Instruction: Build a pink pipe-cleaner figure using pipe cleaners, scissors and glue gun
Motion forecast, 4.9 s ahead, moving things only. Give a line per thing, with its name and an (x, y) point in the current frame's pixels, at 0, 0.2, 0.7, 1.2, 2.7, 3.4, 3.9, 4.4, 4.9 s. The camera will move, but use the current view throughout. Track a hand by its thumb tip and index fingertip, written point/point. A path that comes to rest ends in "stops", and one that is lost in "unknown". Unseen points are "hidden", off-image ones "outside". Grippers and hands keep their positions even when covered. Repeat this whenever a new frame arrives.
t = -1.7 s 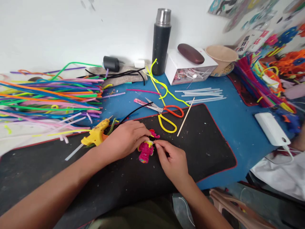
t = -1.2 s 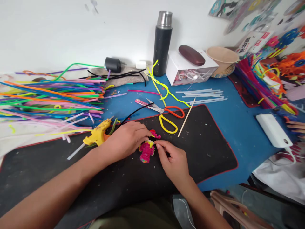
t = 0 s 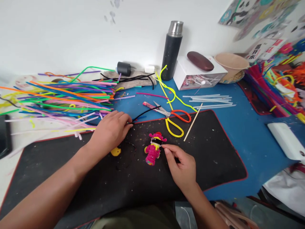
left hand: (132, 124)/(131, 125) (131, 126)/(130, 128) (131, 125)/(131, 127) (156, 143)/(157, 145) (156, 143)/(159, 146) (154, 142)/(158, 145) (156, 144)/(158, 147) (150, 143)/(160, 146) (147, 141)/(155, 144)

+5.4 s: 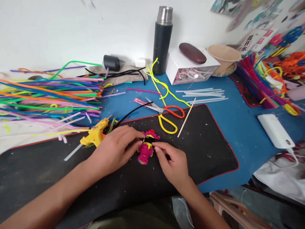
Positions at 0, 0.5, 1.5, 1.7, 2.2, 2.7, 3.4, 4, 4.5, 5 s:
pink pipe-cleaner figure: (147, 147) (148, 145) (134, 128) (124, 120) (106, 109) (95, 108) (108, 118) (104, 113) (102, 112) (105, 115)
left hand: (142, 142)/(145, 139) (151, 155)/(144, 139) (125, 131)/(127, 125) (116, 124)/(121, 119) (101, 117)/(96, 112) (93, 116)/(80, 112) (106, 127)/(99, 123) (106, 126)/(102, 120) (101, 124)/(101, 116) (104, 127)/(106, 116)
right hand: (157, 147)/(150, 146) (160, 147)/(153, 145) (167, 138)/(161, 138) (148, 133)/(144, 131) (115, 107)/(116, 107) (111, 107)/(117, 115) (100, 121)/(117, 127) (103, 120)/(111, 121) (108, 120)/(109, 112) (110, 118)/(111, 106)

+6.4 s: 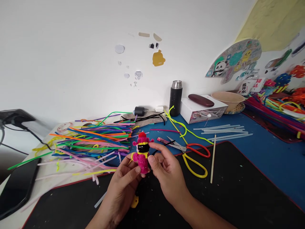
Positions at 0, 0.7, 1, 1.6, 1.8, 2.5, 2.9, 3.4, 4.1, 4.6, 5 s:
left hand: (143, 165)/(140, 155) (143, 165)/(142, 156) (143, 166)/(141, 157) (143, 164)/(135, 157) (144, 166)/(134, 157) (144, 167)/(134, 158) (142, 164)/(134, 157) (142, 164)/(134, 157) (144, 167)/(134, 158) stops
right hand: (149, 154)/(146, 147) (148, 153)/(146, 148) (147, 154)/(145, 147) (149, 154)/(148, 152) (149, 154)/(148, 152) (151, 153)/(153, 157) (150, 153)/(154, 161) (148, 154)/(150, 156) (150, 153)/(153, 156) stops

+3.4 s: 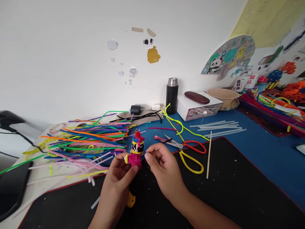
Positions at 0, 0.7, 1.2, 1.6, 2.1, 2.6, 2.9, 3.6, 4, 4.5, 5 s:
right hand: (145, 153)/(147, 155) (147, 152)/(149, 155) (147, 149)/(150, 152) (146, 151)/(150, 155) (147, 151)/(151, 156) (150, 148)/(153, 154) (151, 147)/(154, 154) (148, 150)/(151, 153) (148, 151)/(150, 152) (148, 150)/(151, 154) (151, 147)/(153, 153)

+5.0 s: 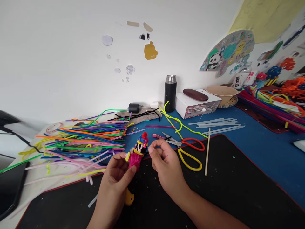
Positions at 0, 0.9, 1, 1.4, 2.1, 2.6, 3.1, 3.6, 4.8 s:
pink pipe-cleaner figure: (137, 154) (130, 147) (130, 147) (131, 148) (131, 148) (133, 150) (132, 149) (130, 148) (127, 148)
left hand: (136, 164)/(127, 156) (127, 159)/(125, 153) (128, 159)/(127, 152) (128, 160)/(128, 153) (129, 161)/(129, 152) (131, 161)/(131, 152) (131, 161)/(129, 154) (129, 162)/(126, 155) (132, 161)/(120, 153)
right hand: (148, 145)/(151, 151) (136, 158)/(140, 159) (138, 157)/(139, 154) (139, 156)/(136, 144) (139, 155)/(137, 140) (138, 156)/(136, 142) (140, 154)/(138, 139) (137, 158)/(133, 145) (141, 153)/(137, 145)

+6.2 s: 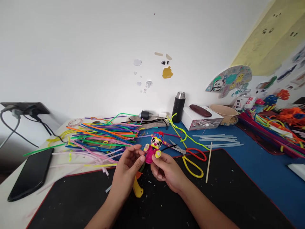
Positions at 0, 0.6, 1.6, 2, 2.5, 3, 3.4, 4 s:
pink pipe-cleaner figure: (153, 149) (150, 151) (136, 142) (134, 140) (137, 142) (137, 142) (140, 144) (139, 144)
black pipe cleaner: (168, 148) (168, 148) (158, 154) (162, 129) (161, 133) stops
left hand: (145, 155)/(140, 148) (151, 160)/(145, 149) (139, 149)/(133, 145) (137, 147)/(131, 146) (140, 149)/(133, 147) (140, 150)/(133, 145) (144, 153)/(135, 147) (144, 153)/(134, 147)
right hand: (152, 154)/(153, 163) (149, 155)/(144, 159) (164, 153)/(162, 151) (168, 130)/(167, 131) (153, 142)/(155, 148) (150, 143)/(153, 147) (153, 145)/(154, 153) (154, 142)/(154, 150)

